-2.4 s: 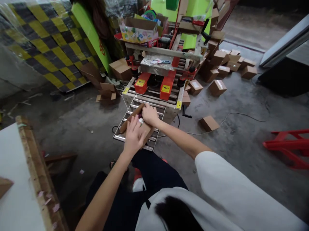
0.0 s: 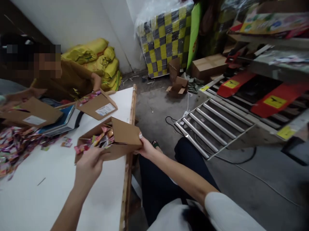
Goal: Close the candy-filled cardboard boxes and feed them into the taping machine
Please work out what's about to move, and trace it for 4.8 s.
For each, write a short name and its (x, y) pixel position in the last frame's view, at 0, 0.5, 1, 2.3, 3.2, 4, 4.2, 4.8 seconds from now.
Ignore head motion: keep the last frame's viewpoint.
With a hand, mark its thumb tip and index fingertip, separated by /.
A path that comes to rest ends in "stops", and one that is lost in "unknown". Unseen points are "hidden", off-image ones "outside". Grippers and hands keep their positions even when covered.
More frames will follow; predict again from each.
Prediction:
candy-filled cardboard box: (110, 140) (203, 126) (227, 129) (211, 124) (216, 126) (216, 125) (211, 121) (241, 98)
left hand: (105, 151)/(106, 150) (208, 139)/(208, 138) (214, 135)/(202, 124) (206, 128)/(200, 116) (209, 129)/(208, 124) (203, 131)/(209, 132) (195, 126)/(204, 129) (185, 133)/(186, 135)
right hand: (139, 133)/(135, 136) (212, 131)/(207, 134) unknown

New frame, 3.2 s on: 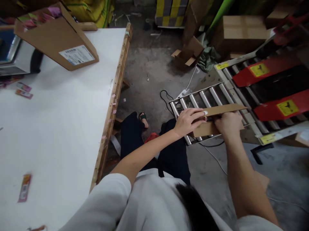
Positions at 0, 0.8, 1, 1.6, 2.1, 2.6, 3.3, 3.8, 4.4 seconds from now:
candy-filled cardboard box: (216, 120) (221, 121) (219, 117) (258, 95) hidden hidden hidden hidden hidden
candy-filled cardboard box: (58, 39) (58, 39) (58, 39) (58, 39) (58, 39) (59, 56) (100, 116) (208, 118) (207, 120)
left hand: (206, 120)/(206, 115) (199, 121)/(204, 124) (193, 114)/(200, 119) (177, 116)/(177, 118) (102, 76)/(92, 68) (55, 54)/(48, 56) (103, 139)/(115, 131) (198, 119)/(197, 120) (187, 118)/(180, 103)
right hand: (215, 114)/(216, 117) (201, 131)/(216, 116) (194, 134)/(206, 120) (238, 98)/(252, 87) (207, 120)/(212, 109) (184, 121)/(184, 116) (151, 108)/(143, 111) unknown

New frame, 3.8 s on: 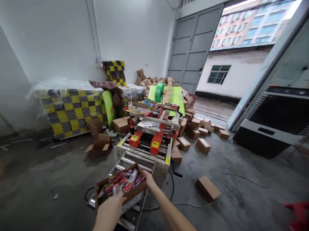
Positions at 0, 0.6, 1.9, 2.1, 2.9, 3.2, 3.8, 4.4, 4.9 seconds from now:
candy-filled cardboard box: (122, 189) (118, 192) (119, 189) (119, 187) (120, 191) (120, 190) (128, 175) (141, 143) hidden
left hand: (118, 196)/(122, 196) (106, 207)/(96, 197) (124, 202)/(131, 190) (131, 202)/(128, 187) (129, 199)/(128, 190) (117, 206)/(118, 192) (115, 203)/(117, 197) outside outside

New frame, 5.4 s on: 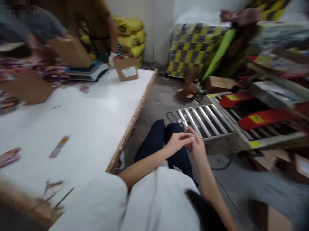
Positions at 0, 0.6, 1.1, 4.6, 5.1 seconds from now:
candy-filled cardboard box: (127, 69) (127, 69) (127, 69) (214, 115) (205, 115)
left hand: (195, 140)/(193, 138) (200, 155)/(191, 151) (173, 128)/(171, 126) unknown
right hand: (187, 136)/(185, 128) (186, 148)/(190, 133) (182, 141)/(182, 132) (231, 118)/(228, 116) (214, 119)/(212, 119)

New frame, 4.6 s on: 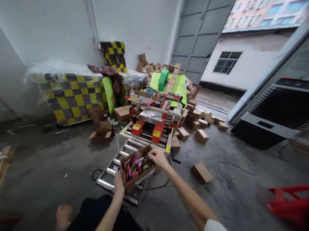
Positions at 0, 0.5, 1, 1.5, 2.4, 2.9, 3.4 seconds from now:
candy-filled cardboard box: (138, 167) (132, 167) (133, 170) (135, 169) (135, 170) (138, 169) (145, 136)
right hand: (150, 154)/(148, 155) (141, 164)/(140, 165) (142, 172)/(140, 164) (135, 167)/(135, 162) (139, 166)/(137, 164) (139, 167)/(142, 154) (138, 140)/(141, 135)

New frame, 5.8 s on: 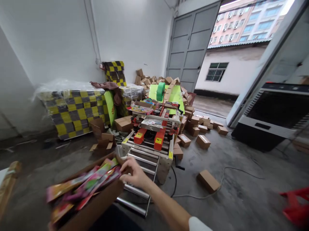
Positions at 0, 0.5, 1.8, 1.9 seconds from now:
candy-filled cardboard box: (87, 192) (134, 171) stops
right hand: (118, 183)/(121, 171) (149, 157)/(147, 154) (143, 165)/(147, 156) (143, 167)/(147, 157)

